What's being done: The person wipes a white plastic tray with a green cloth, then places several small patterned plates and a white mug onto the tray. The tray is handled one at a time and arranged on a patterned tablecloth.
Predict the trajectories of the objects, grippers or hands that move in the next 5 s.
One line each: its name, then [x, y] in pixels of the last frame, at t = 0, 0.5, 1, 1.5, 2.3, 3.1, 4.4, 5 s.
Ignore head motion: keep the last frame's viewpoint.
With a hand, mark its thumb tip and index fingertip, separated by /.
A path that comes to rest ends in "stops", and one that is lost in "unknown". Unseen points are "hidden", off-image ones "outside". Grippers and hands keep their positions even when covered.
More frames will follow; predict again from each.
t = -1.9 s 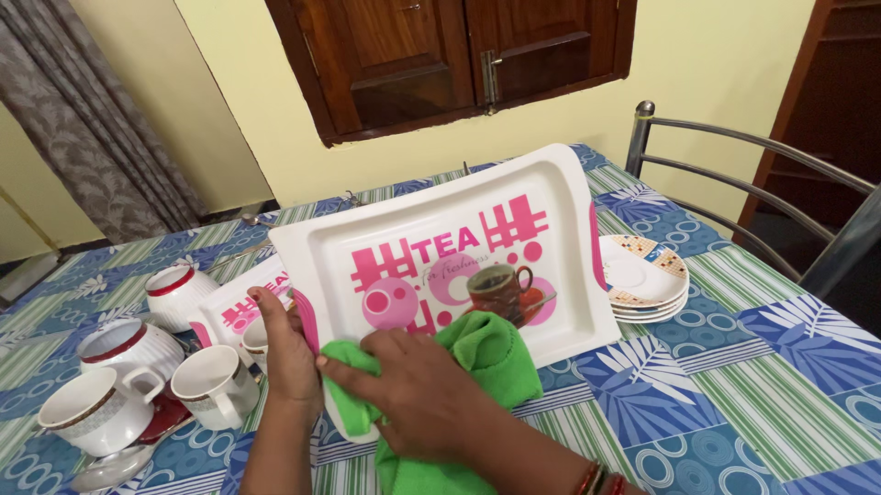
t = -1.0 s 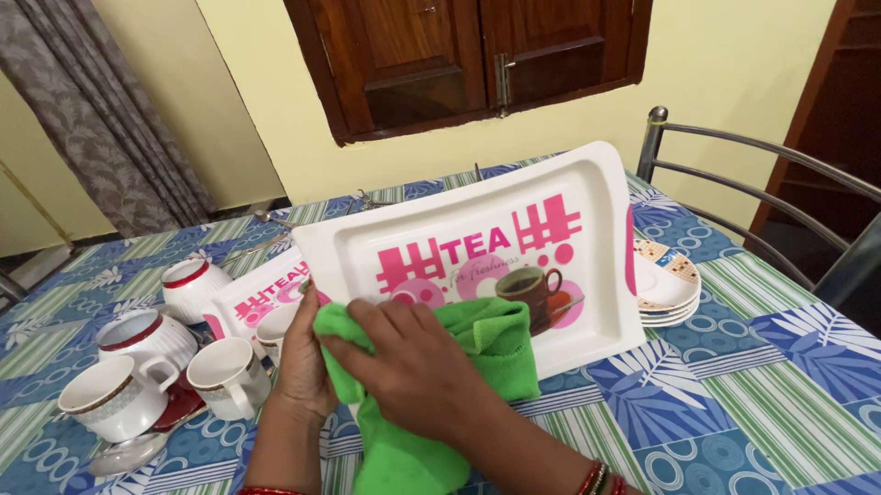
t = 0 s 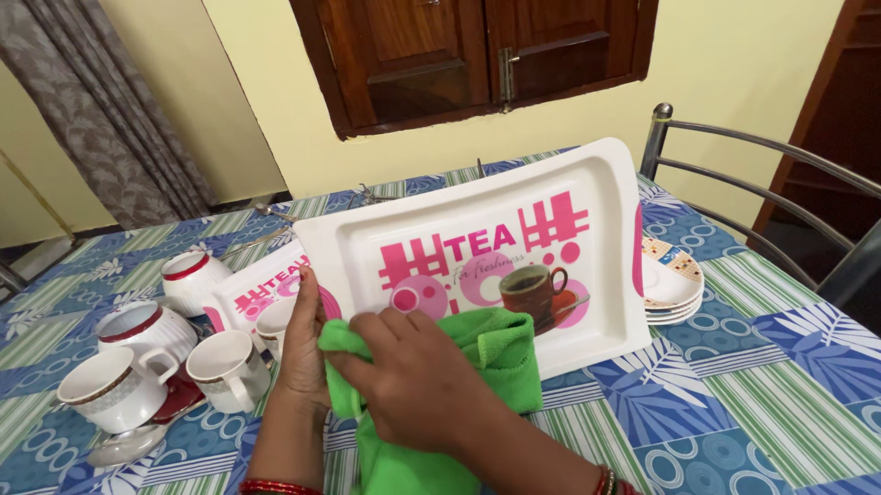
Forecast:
large white and pink tea tray: [476, 282] [474, 282] [474, 282] [462, 286] [450, 290] [449, 291] [438, 292] [435, 293]
green cloth: [475, 371] [437, 412] [452, 397] [471, 382] [494, 351] [502, 337] [526, 342] [527, 353]
left hand: [300, 277]/[353, 264] [332, 275]/[371, 284] [385, 290]/[379, 281] [371, 292]/[362, 284] [366, 294]/[355, 289] [364, 297]/[354, 293] stops
right hand: [366, 384]/[329, 352] [392, 362]/[360, 304] [431, 335]/[409, 273] [455, 317]/[443, 257] [507, 284]/[522, 222] [533, 272]/[586, 209] [564, 266]/[598, 230] [571, 277]/[591, 281]

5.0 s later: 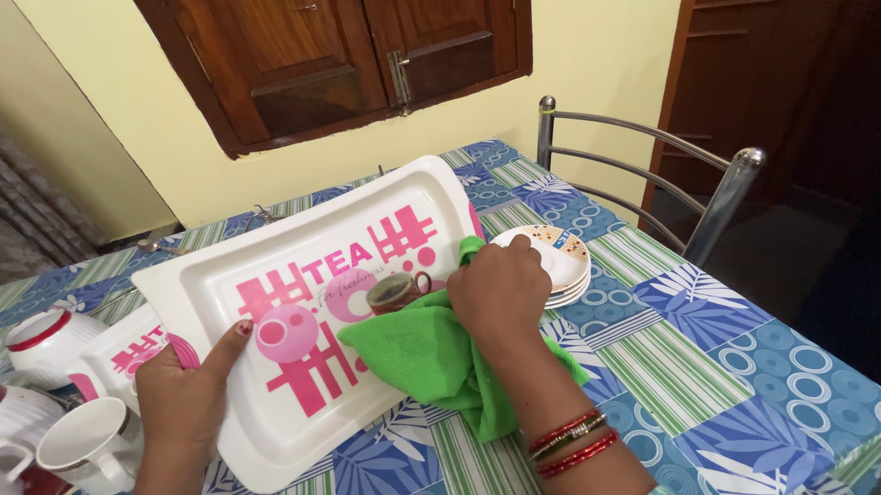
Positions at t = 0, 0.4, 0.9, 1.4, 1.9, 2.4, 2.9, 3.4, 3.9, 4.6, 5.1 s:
large white and pink tea tray: [335, 309] [338, 306] [339, 304] [338, 306] [343, 320] [343, 321] [350, 332] [356, 342] [360, 351] stops
green cloth: [435, 355] [410, 384] [404, 399] [408, 391] [416, 381] [413, 384] [412, 385] [409, 388] [407, 390] [397, 386] [391, 378]
left hand: [243, 327]/[234, 327] [247, 327]/[236, 328] [247, 326]/[237, 325] [246, 328]/[233, 328] [255, 334]/[221, 333] [256, 334]/[218, 331] [258, 349]/[205, 332] [259, 359]/[227, 358] [268, 375]/[248, 380] [389, 358]/[349, 280] [393, 367]/[390, 323]
right hand: [467, 274]/[488, 274] [389, 300]/[395, 243] [356, 336]/[341, 280] [371, 319]/[356, 268] [395, 320]/[379, 273] [392, 323]/[371, 282] [392, 327]/[368, 290] [392, 329]/[366, 295] [392, 325]/[364, 296] [378, 313]/[341, 260] [363, 314]/[337, 262]

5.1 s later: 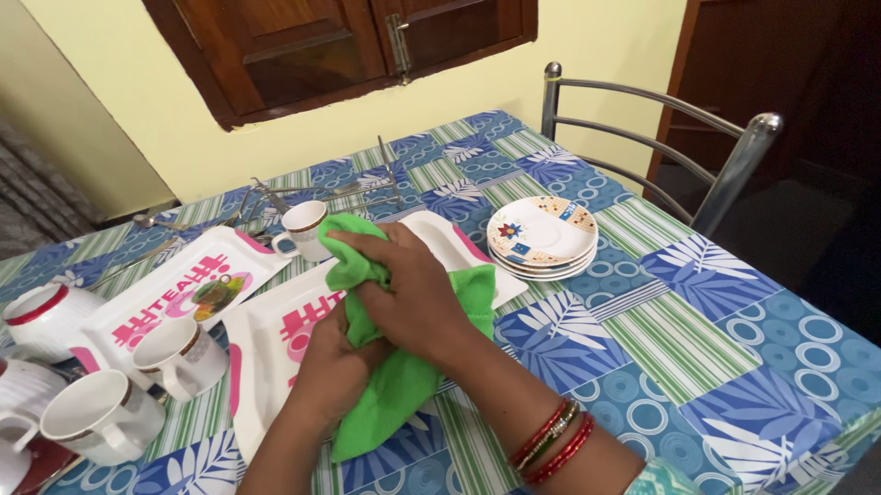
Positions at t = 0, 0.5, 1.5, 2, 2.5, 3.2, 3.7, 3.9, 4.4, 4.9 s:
green cloth: [392, 351] [366, 307] [487, 290] [582, 262] [620, 296] [669, 310] stops
left hand: [394, 340]/[390, 296] [380, 315]/[383, 294] [492, 364]/[466, 277] [583, 353]/[580, 261] [605, 339]/[613, 279] [520, 294]/[526, 248] [434, 352]/[428, 303] [427, 356]/[391, 307] [424, 377]/[373, 300] [405, 361]/[364, 298]
right hand: [363, 286]/[334, 232] [339, 375]/[327, 240] [508, 323]/[505, 227] [599, 306]/[617, 207] [625, 298]/[668, 230] [553, 293]/[550, 228] [467, 326]/[442, 278] [438, 320]/[422, 276] [386, 311]/[388, 284] [387, 316]/[391, 297]

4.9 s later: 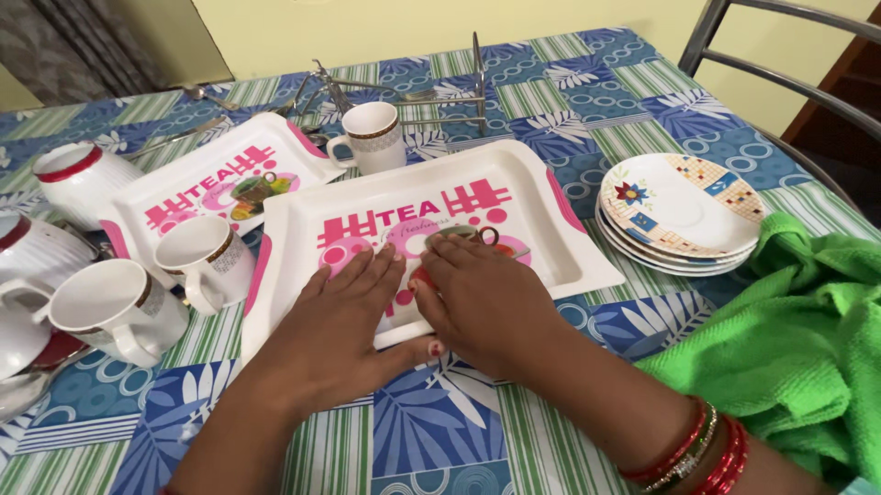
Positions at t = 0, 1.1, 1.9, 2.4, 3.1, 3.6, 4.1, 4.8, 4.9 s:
small patterned saucer: [681, 205] [681, 205] [681, 205] [681, 205] [681, 205] [681, 205] [681, 205] [656, 193] [659, 191]
left hand: [433, 349]/[396, 257] [401, 315]/[407, 273] [432, 298]/[427, 251] [518, 207]/[499, 173] [570, 207]/[548, 184] [584, 212]/[566, 203] [582, 212]/[563, 205] [591, 216]/[569, 201] [595, 205]/[569, 188]
right hand: [420, 290]/[428, 264] [427, 290]/[447, 305] [452, 276]/[458, 277] [539, 206]/[552, 166] [595, 201]/[632, 170] [603, 206]/[655, 175] [600, 201]/[667, 171] stops

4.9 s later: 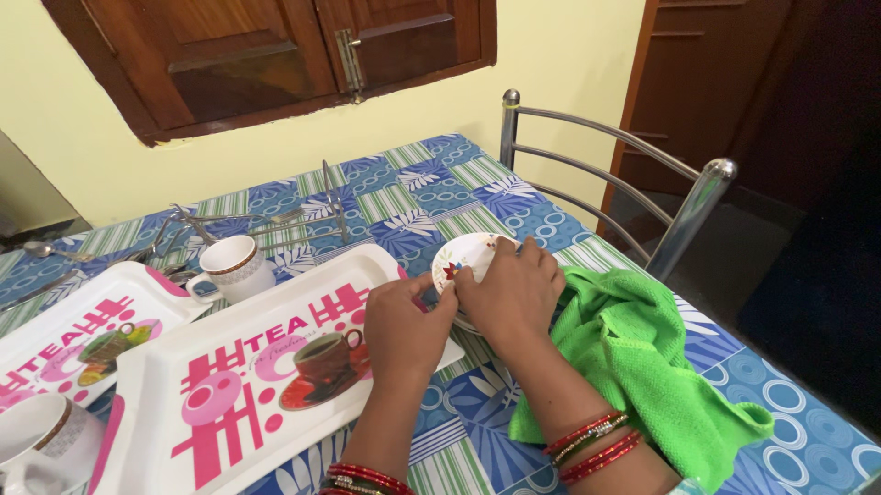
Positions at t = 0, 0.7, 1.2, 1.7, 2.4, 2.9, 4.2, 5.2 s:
small patterned saucer: [482, 272] [470, 266] [413, 265] [366, 275] [343, 288] [338, 289] [326, 291] [325, 287]
left hand: [452, 284]/[432, 272] [438, 288]/[413, 264] [376, 282]/[364, 269] [328, 292]/[314, 275] [302, 311]/[298, 293] [297, 314]/[292, 297] [305, 323]/[270, 311] [338, 324]/[285, 299]
right hand: [464, 274]/[506, 245] [460, 270]/[492, 240] [439, 264]/[455, 224] [391, 318]/[415, 247] [375, 335]/[377, 306] [375, 331]/[375, 311] [360, 346]/[361, 328] [360, 353]/[365, 315]

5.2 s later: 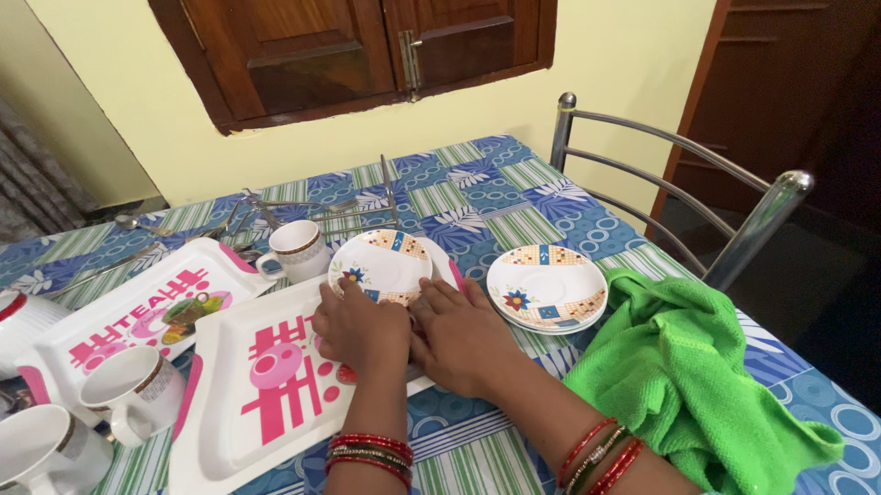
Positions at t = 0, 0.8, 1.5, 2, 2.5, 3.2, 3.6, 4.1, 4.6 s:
left hand: [389, 308]/[342, 281] [388, 292]/[350, 265] [421, 280]/[408, 252] [452, 278]/[439, 264] [479, 283]/[462, 281] [498, 292]/[481, 285] [498, 294]/[487, 282] [496, 293]/[496, 273] [492, 295]/[484, 263]
right hand: [412, 336]/[417, 302] [422, 329]/[422, 285] [458, 289]/[456, 248] [479, 291]/[481, 250] [491, 288]/[499, 257] [506, 293]/[523, 259] [506, 295]/[533, 265] [504, 297]/[529, 276] [509, 294]/[533, 259]

